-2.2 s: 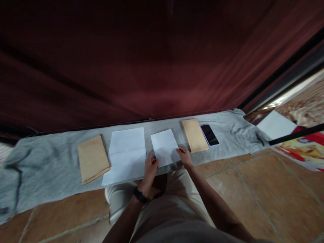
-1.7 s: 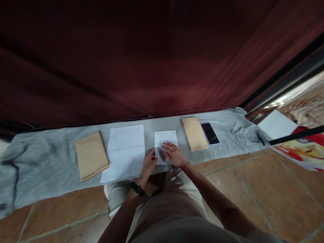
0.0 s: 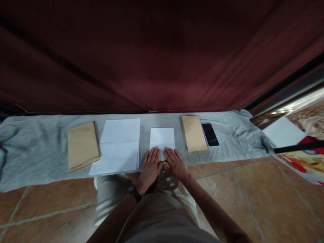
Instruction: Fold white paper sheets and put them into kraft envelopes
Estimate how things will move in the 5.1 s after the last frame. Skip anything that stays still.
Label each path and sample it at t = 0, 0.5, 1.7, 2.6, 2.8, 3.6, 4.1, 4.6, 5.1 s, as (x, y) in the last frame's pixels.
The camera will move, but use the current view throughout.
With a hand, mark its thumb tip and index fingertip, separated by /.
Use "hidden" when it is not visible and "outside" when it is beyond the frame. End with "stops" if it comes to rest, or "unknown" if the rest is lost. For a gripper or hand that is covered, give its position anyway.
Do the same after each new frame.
left hand: (161, 162)/(161, 150) (156, 167)/(157, 156) (152, 166)/(156, 163) (150, 147)/(150, 148) (150, 145)/(150, 146) (150, 139)/(149, 140) (151, 137)/(149, 139) (151, 137)/(149, 138) (153, 139)/(152, 137)
right hand: (165, 163)/(164, 152) (169, 166)/(167, 154) (176, 161)/(170, 159) (173, 145)/(173, 147) (173, 143)/(174, 146) (172, 138)/(174, 139) (172, 135)/(175, 136) (164, 142)/(164, 135) (163, 143)/(165, 135)

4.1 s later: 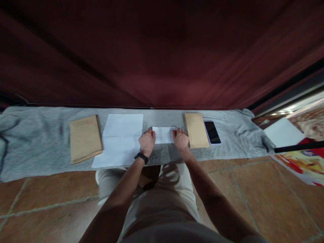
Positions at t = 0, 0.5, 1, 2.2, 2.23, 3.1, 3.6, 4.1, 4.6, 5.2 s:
left hand: (153, 133)/(151, 134) (154, 133)/(151, 134) (156, 134)/(155, 133) (161, 141)/(162, 132) (161, 141)/(161, 131) (165, 143)/(164, 134) (163, 141)/(163, 132) (159, 139)/(156, 130) (167, 151)/(167, 141) (166, 151)/(166, 141)
right hand: (174, 132)/(177, 132) (166, 138)/(167, 131) (165, 139)/(167, 131) (162, 137)/(161, 130) (162, 137)/(162, 130) (171, 139)/(174, 131) (166, 140)/(167, 132) (170, 142)/(174, 133) (170, 140)/(170, 132) (166, 139)/(167, 131)

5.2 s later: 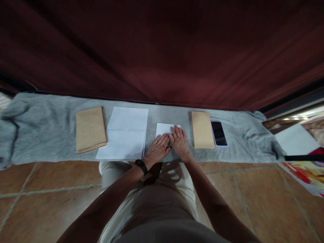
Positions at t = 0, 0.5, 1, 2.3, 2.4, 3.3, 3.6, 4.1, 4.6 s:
left hand: (169, 148)/(170, 138) (167, 143)/(166, 133) unknown
right hand: (170, 136)/(172, 128) (173, 137)/(175, 128) (174, 137)/(176, 129) (176, 146)/(178, 136) stops

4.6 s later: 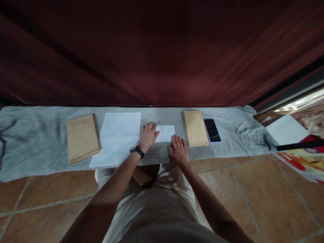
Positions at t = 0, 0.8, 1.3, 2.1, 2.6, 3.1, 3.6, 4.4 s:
folded white paper sheet: (163, 134) (161, 139) (161, 139) (164, 140) stops
left hand: (158, 132)/(157, 125) (155, 135)/(154, 136) (151, 132)/(154, 132) (156, 140)/(155, 144) (157, 144)/(156, 144) (159, 143)/(159, 140) (165, 145)/(163, 135) (163, 145)/(163, 135)
right hand: (170, 147)/(172, 137) (171, 147)/(173, 137) (174, 144)/(169, 141) (175, 138)/(172, 131) (165, 145)/(164, 136) (165, 145)/(164, 136) (167, 145)/(167, 137) (166, 143)/(166, 135)

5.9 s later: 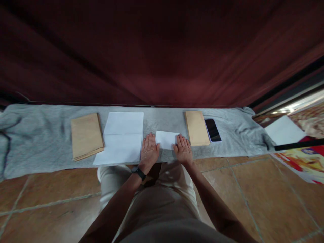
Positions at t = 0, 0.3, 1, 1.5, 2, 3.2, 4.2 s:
folded white paper sheet: (167, 140) (168, 140) (168, 140) (167, 143) (169, 147) (168, 139) (167, 138)
left hand: (158, 145)/(154, 135) (158, 146)/(156, 136) (160, 148)/(159, 140) (158, 144)/(155, 136) (161, 149)/(160, 141) (159, 142)/(157, 145) (158, 141)/(157, 142)
right hand: (175, 146)/(177, 137) (177, 148)/(179, 138) (174, 156)/(174, 146) (174, 155)/(175, 145) (182, 152)/(177, 146) (176, 141)/(177, 132) (169, 145)/(169, 137)

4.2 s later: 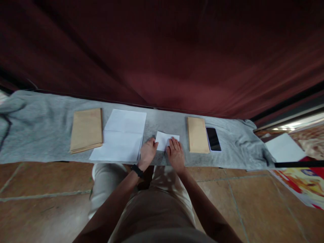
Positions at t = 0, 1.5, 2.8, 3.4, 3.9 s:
left hand: (157, 143)/(157, 144) (166, 150)/(167, 141) (165, 147)/(166, 138) (162, 146)/(159, 136) (139, 145)/(136, 134)

